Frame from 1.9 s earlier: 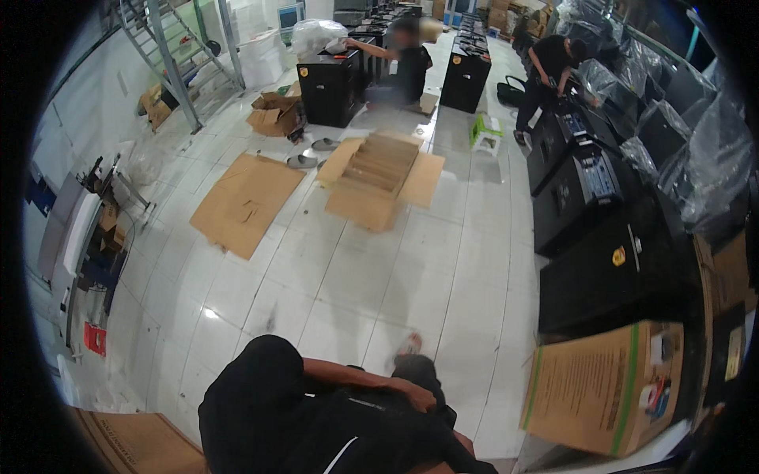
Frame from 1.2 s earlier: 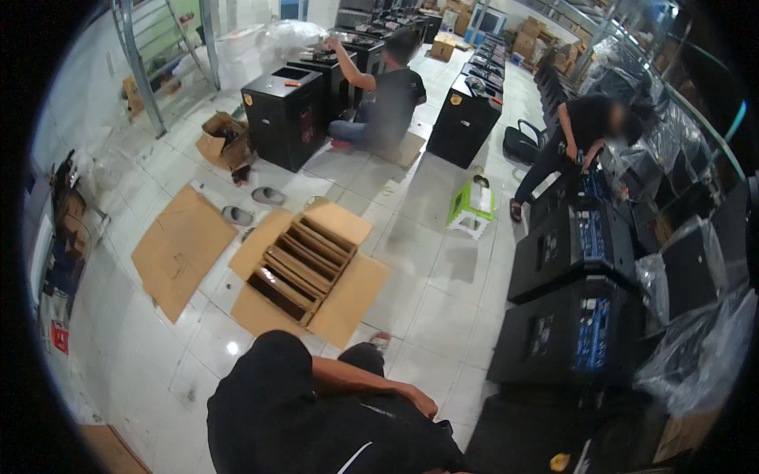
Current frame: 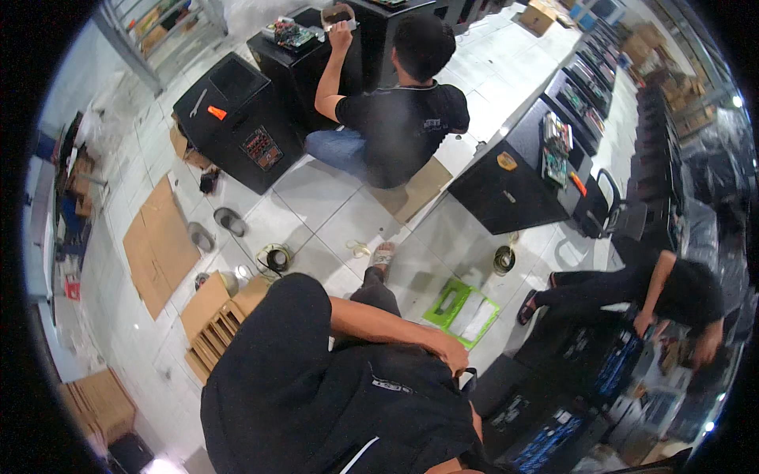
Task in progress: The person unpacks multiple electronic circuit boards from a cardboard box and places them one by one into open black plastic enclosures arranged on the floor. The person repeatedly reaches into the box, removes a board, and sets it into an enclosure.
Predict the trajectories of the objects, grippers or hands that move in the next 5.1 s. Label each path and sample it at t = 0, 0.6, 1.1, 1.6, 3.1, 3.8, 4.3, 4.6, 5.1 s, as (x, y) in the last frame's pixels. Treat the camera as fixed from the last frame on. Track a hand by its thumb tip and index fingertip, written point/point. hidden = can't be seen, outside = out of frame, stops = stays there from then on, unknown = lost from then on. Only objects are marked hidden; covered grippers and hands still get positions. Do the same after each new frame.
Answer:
left hand: (445, 385)/(450, 375) (522, 267)/(516, 261) (531, 233)/(530, 229) (535, 224)/(536, 228) (505, 195)/(503, 192) (509, 193)/(506, 189) (521, 190)/(520, 189) (518, 143)/(510, 147) (479, 106)/(473, 108)
right hand: (455, 412)/(458, 400) (534, 304)/(527, 294) (540, 263)/(531, 254) (547, 254)/(537, 244) (532, 207)/(528, 212) (529, 220)/(528, 222) (543, 228)/(540, 232) (540, 158)/(545, 169) (507, 111)/(501, 119)

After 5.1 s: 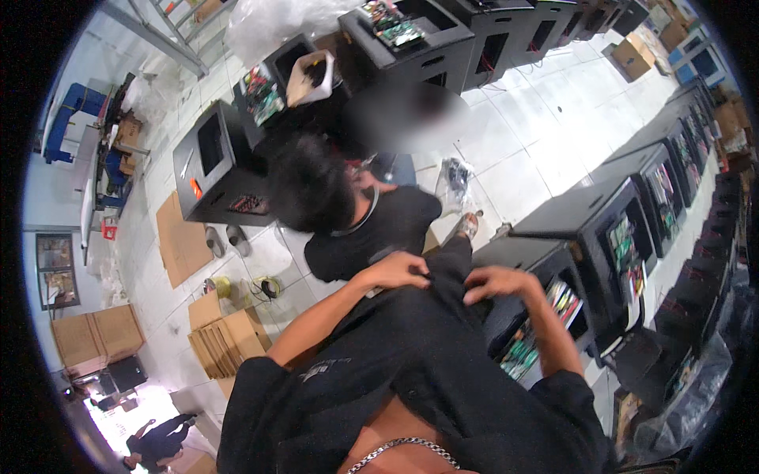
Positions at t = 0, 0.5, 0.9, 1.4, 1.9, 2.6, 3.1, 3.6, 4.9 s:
left hand: (425, 286)/(424, 276) (451, 200)/(442, 207) (450, 166)/(447, 172) (507, 110)/(503, 113) (593, 70)/(590, 72) (618, 62)/(614, 63) (651, 54)/(649, 54) (647, 51)/(645, 51) (701, 97)/(701, 101)
right hand: (467, 298)/(468, 290) (545, 231)/(545, 233) (578, 208)/(576, 211) (603, 176)/(601, 179) (602, 169)/(599, 171) (668, 123)/(667, 124) (683, 102)/(682, 103) (692, 83)/(691, 84) (703, 95)/(701, 97)

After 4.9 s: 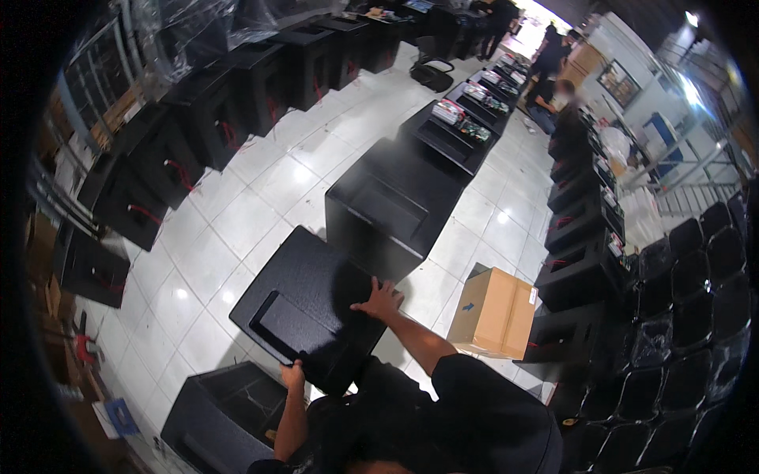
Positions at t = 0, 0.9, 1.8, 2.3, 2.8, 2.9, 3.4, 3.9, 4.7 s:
black speaker enclosure: (311, 306) (309, 296) (324, 289) stops
black speaker enclosure: (223, 421) (223, 421) (223, 421) (236, 437) (237, 435) (237, 430) (255, 422) (256, 391) (253, 369)
left hand: (300, 360)/(287, 358) (299, 361)/(287, 359) (293, 368)/(279, 373) outside outside outside outside (244, 450)/(245, 459) (249, 433)/(251, 437)
right hand: (354, 307)/(379, 277) (337, 279)/(362, 255) (342, 270)/(361, 250) (252, 426)/(248, 399) (189, 389)/(184, 360) (184, 388)/(178, 359) (212, 365)/(210, 338) (229, 323)/(233, 302) (245, 312)/(247, 285)

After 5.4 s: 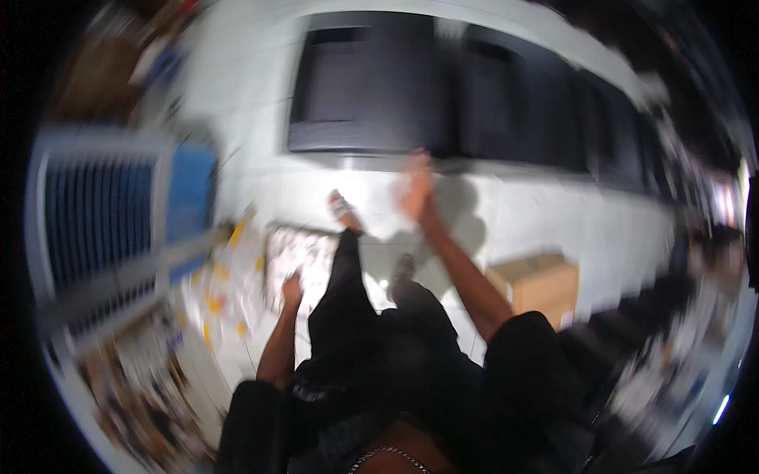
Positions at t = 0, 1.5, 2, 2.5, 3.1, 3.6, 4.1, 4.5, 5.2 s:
taped cardboard box of circuit boards: (536, 288) (536, 288) (536, 288) (536, 303) (543, 304) (544, 306) (546, 304) (549, 310) (560, 338)
left hand: (297, 278)/(297, 275) (356, 293)/(346, 287) (482, 293)/(476, 290) (506, 301)/(509, 299) (512, 304)/(510, 305) (510, 278)/(505, 274) (517, 277)/(510, 272) (494, 279)/(492, 273) (475, 378)/(471, 365)
right hand: (400, 189)/(407, 169) (467, 333)/(467, 326) (487, 331)/(485, 329) (503, 313)/(507, 303) (527, 340)/(530, 338) (519, 345)/(513, 347) (521, 349)/(515, 348) (540, 358)/(534, 354) (583, 366)/(580, 361)

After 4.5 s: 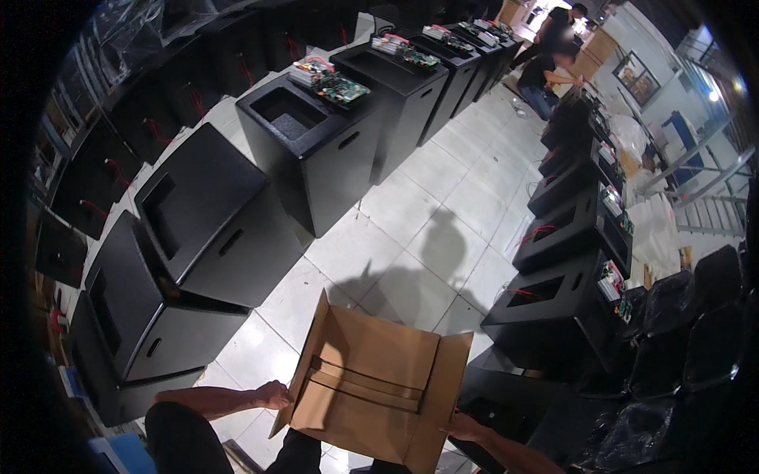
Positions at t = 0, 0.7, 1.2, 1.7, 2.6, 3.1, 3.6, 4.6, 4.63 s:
taped cardboard box of circuit boards: (369, 384) outside outside outside outside outside outside outside outside
left hand: (285, 405)/(279, 400) outside outside outside outside outside outside outside outside
right hand: (434, 425)/(433, 420) (407, 467)/(411, 452) outside/(206, 472) outside (161, 465)/(159, 450) (178, 468)/(185, 458) (199, 469)/(210, 464) outside/(214, 470) outside/(213, 471)

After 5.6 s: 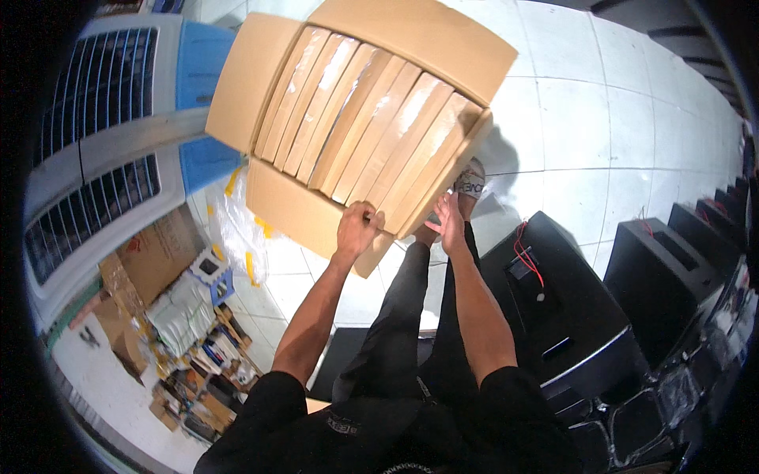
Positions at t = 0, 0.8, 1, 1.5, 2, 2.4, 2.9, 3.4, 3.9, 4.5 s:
taped cardboard box of circuit boards: (362, 124) (355, 117) (366, 117) (432, 101) (432, 101) (432, 101) (432, 101) (432, 101) hidden hidden
green amplifier circuit board: hidden (437, 153) (437, 153) (417, 166) (419, 169) (422, 169) (525, 302) (673, 274) (733, 240) (709, 306)
left hand: (380, 217)/(372, 213) (396, 192)/(402, 175) (406, 197)/(407, 184) (395, 202)/(388, 186) (383, 211)/(378, 213) (370, 218)/(369, 209) (313, 326)/(299, 308) (612, 153)/(614, 161) (740, 153)/(736, 159) (726, 262)/(722, 263)
right hand: (452, 195)/(446, 193) (446, 170)/(440, 161) (445, 166)/(450, 168) (431, 132)/(436, 129) (449, 127)/(453, 123) (451, 121)/(451, 120) (671, 182)/(657, 163) (717, 268)/(704, 271) (727, 287)/(720, 276) (691, 347)/(678, 339)

